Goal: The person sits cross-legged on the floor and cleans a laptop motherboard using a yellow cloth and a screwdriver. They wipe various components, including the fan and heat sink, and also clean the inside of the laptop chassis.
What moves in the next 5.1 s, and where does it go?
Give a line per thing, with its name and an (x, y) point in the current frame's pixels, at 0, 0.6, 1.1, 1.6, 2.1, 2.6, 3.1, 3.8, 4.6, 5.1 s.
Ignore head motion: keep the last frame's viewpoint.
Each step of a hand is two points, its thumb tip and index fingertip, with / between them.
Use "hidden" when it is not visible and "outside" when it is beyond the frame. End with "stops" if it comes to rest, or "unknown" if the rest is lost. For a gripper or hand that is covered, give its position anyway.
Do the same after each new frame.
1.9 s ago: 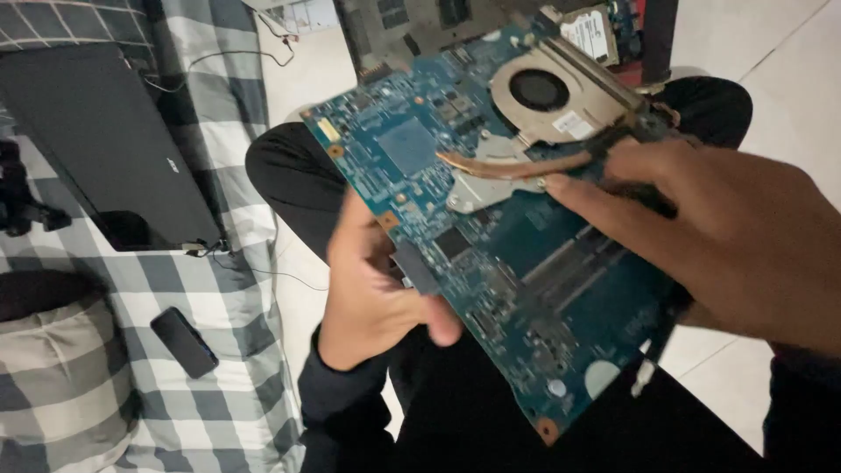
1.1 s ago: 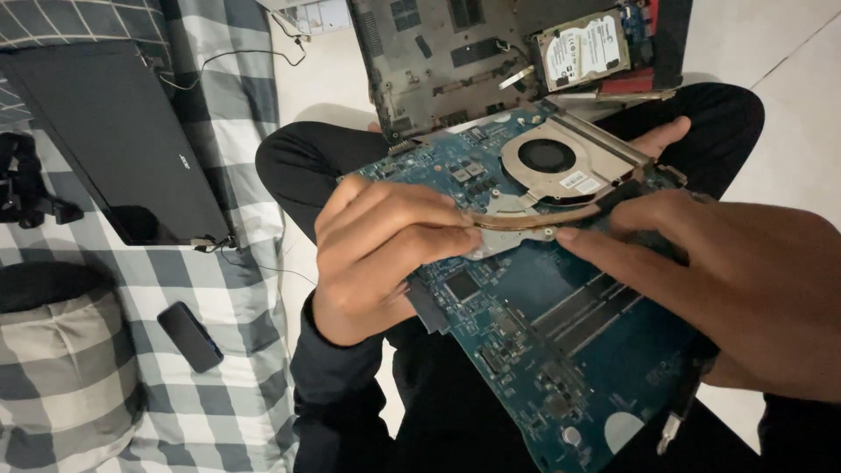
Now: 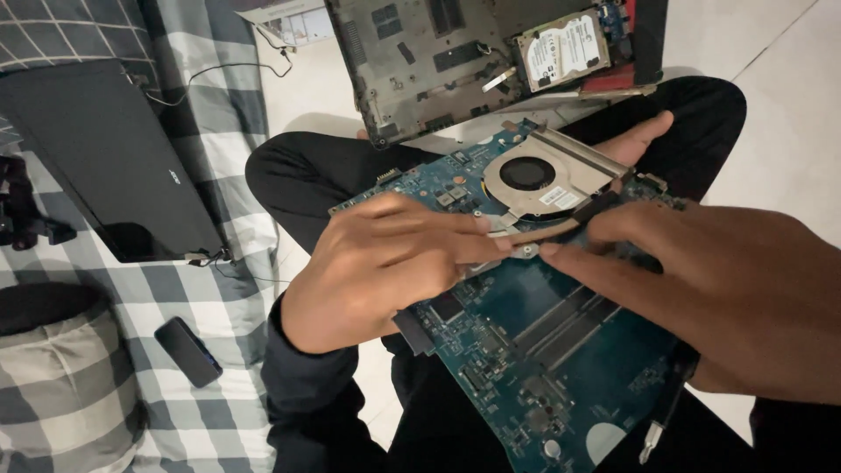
blue laptop motherboard with fan: (526, 279) (514, 250) (509, 241) (543, 257) (573, 203) (590, 200) (630, 219) (673, 285) (681, 307) (683, 307)
black screwdriver: (674, 392) (611, 367) (643, 281) (671, 205) (704, 208) (729, 239) (753, 253) hidden hidden hidden
left hand: (465, 268)/(477, 253) (470, 232)/(464, 231) (484, 284)/(470, 290) (497, 298)/(503, 292) (478, 243)/(494, 207) (495, 206)/(488, 186) (532, 250)/(518, 242) (560, 302)/(553, 290) (556, 332)/(565, 299) (566, 326)/(563, 299)
right hand: (645, 376)/(550, 249) (629, 332)/(537, 227) (589, 244)/(615, 172) (605, 248)/(585, 218) (619, 226)/(640, 164) (632, 249)/(643, 225) (656, 259)/(662, 235) (690, 327)/(660, 253) (714, 299)/(669, 254) (725, 309)/(667, 268)

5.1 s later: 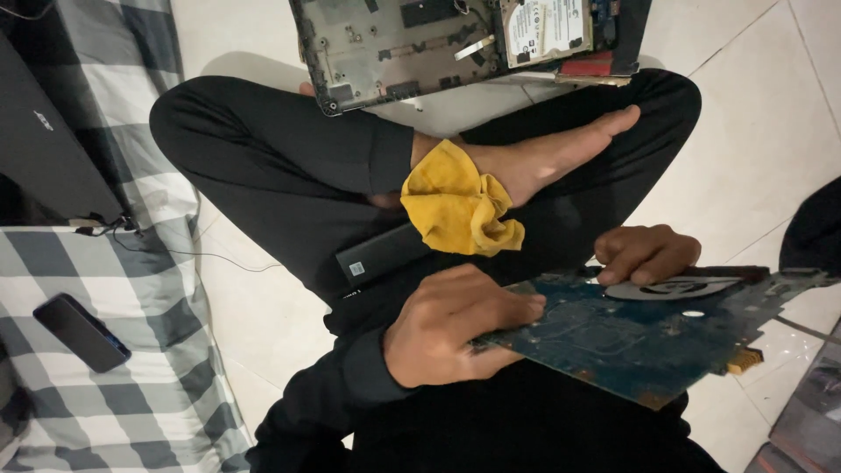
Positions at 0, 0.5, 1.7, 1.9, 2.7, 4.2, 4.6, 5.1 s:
blue laptop motherboard with fan: (650, 326) (555, 209) (481, 178) (476, 176) (485, 173) (481, 161) stops
black screwdriver: hidden (663, 233) (521, 301) (482, 282) (538, 283) (509, 274) stops
left hand: (539, 344)/(536, 313) (468, 256)/(465, 246) (412, 246)/(411, 227) (400, 237)/(409, 222) (392, 238)/(427, 217) (422, 228)/(429, 215) (424, 234)/(431, 214) (419, 228)/(427, 213)
right hand: (680, 323)/(633, 279) (643, 248)/(669, 223) (494, 292)/(485, 264) (491, 292)/(458, 266) (508, 267)/(500, 282) (486, 282)/(490, 257) (490, 279)/(476, 264) (489, 278)/(483, 258)

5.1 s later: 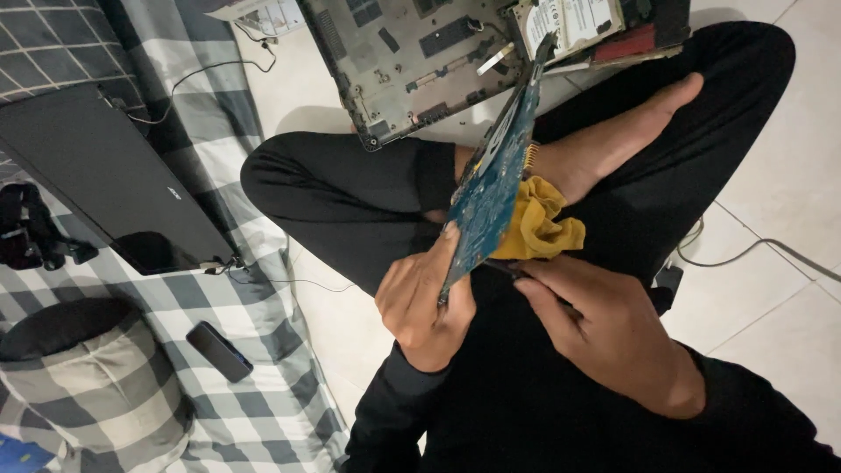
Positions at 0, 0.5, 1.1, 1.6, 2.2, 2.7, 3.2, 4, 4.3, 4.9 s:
blue laptop motherboard with fan: (495, 181) (490, 180) (489, 187) (490, 187) (498, 190) (499, 193) (500, 191) (460, 170) (457, 169) (468, 172)
black screwdriver: (536, 282) (522, 283) (538, 288) (542, 289) (548, 288) (549, 284) (545, 281) (506, 263) (495, 263) (513, 268)
left hand: (447, 248)/(450, 235) (442, 252)/(448, 237) (448, 252)/(448, 240) (445, 257)/(448, 241) (456, 258)/(455, 241) (457, 259)/(457, 242) (459, 260)/(457, 244) (431, 234)/(428, 218) (434, 229)/(428, 217) (437, 236)/(435, 222)
right hand: (520, 289)/(513, 270) (511, 295)/(518, 270) (517, 299)/(524, 279) (516, 297)/(522, 280) (517, 296)/(514, 283) (519, 296)/(523, 301) (521, 288)/(530, 308) (507, 271)/(505, 251) (514, 277)/(508, 257) (513, 277)/(513, 271)

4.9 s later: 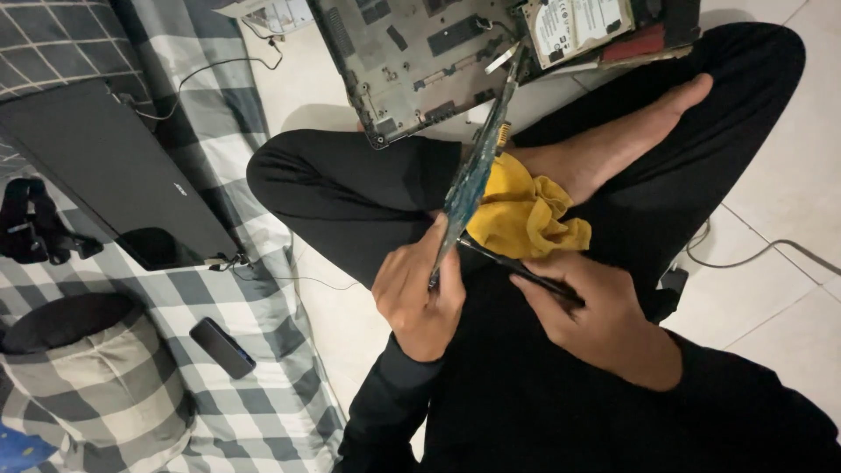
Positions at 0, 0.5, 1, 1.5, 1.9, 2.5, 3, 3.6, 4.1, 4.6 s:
blue laptop motherboard with fan: (476, 171) (488, 176) (482, 177) (487, 176) (541, 209) (481, 198) (482, 200) (479, 201) (484, 195) (456, 176)
black screwdriver: (519, 268) (529, 276) (519, 273) (608, 232) (688, 195) (517, 267) (524, 260) (525, 262) (527, 265) (545, 261)
left hand: (443, 235)/(442, 220) (449, 244)/(451, 230) (447, 246)/(446, 229) (438, 249)/(419, 278) (466, 280)/(457, 246) (448, 256)/(444, 234) (458, 262)/(450, 243) (452, 263)/(449, 240) (455, 257)/(452, 242) (439, 243)/(380, 206)
right hand: (519, 277)/(520, 270) (524, 286)/(529, 271) (514, 280)/(503, 260) (570, 257)/(565, 244) (613, 212)/(666, 238) (544, 284)/(534, 261) (547, 274)/(540, 253) (547, 278)/(538, 255) (532, 284)/(530, 250) (542, 282)/(529, 245)

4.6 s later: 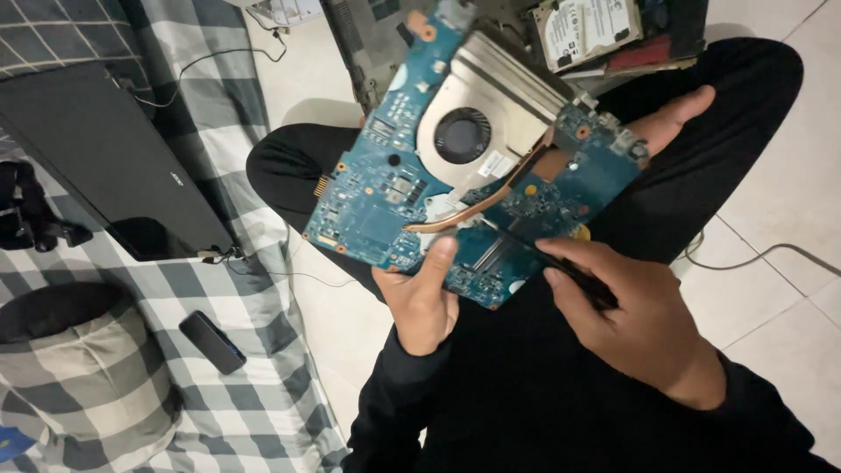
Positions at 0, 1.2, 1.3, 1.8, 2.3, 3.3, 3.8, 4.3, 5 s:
blue laptop motherboard with fan: (467, 171) (450, 192) (454, 196) (470, 225) (464, 228) (464, 225) (499, 236) (487, 235) (478, 233)
black screwdriver: (552, 260) (533, 270) (538, 275) (530, 281) (537, 283) stops
left hand: (446, 237)/(388, 198) (455, 249)/(406, 230) (455, 249)/(396, 234) (462, 248)/(456, 265) (457, 253)/(448, 256) (460, 255)/(450, 272) (475, 308)/(450, 268) (476, 269)/(451, 266) (474, 272)/(449, 268)
right hand: (548, 281)/(536, 243) (544, 290)/(536, 260) (547, 292)/(539, 261) (539, 299)/(533, 271) (542, 297)/(540, 267) (548, 294)/(544, 270) (536, 303)/(539, 270) (536, 299)/(538, 273) (532, 299)/(544, 280)

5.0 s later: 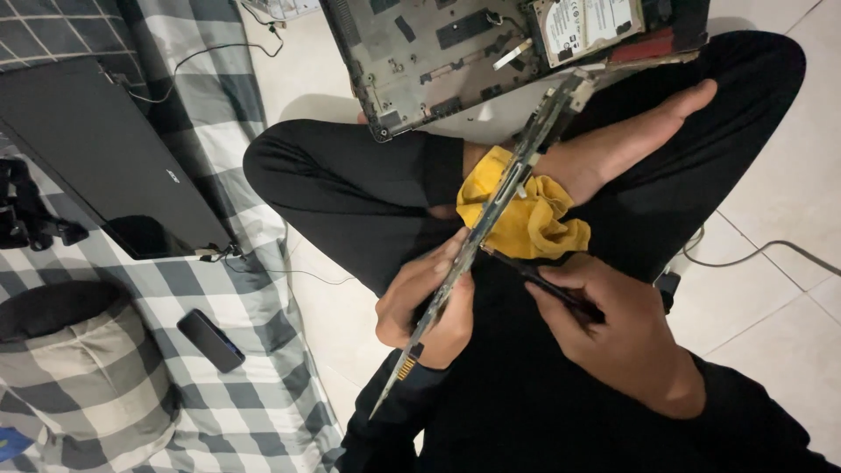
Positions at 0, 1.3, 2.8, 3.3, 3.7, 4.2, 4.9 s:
blue laptop motherboard with fan: (478, 230) (475, 227) (472, 223) (476, 225) (474, 225) (476, 226) (502, 224)
left hand: (474, 269)/(449, 266) (471, 256)/(451, 260) (468, 252)/(449, 248) (472, 255)/(453, 252) (472, 253)/(449, 254) (474, 252)/(455, 253) (485, 254)/(470, 256)

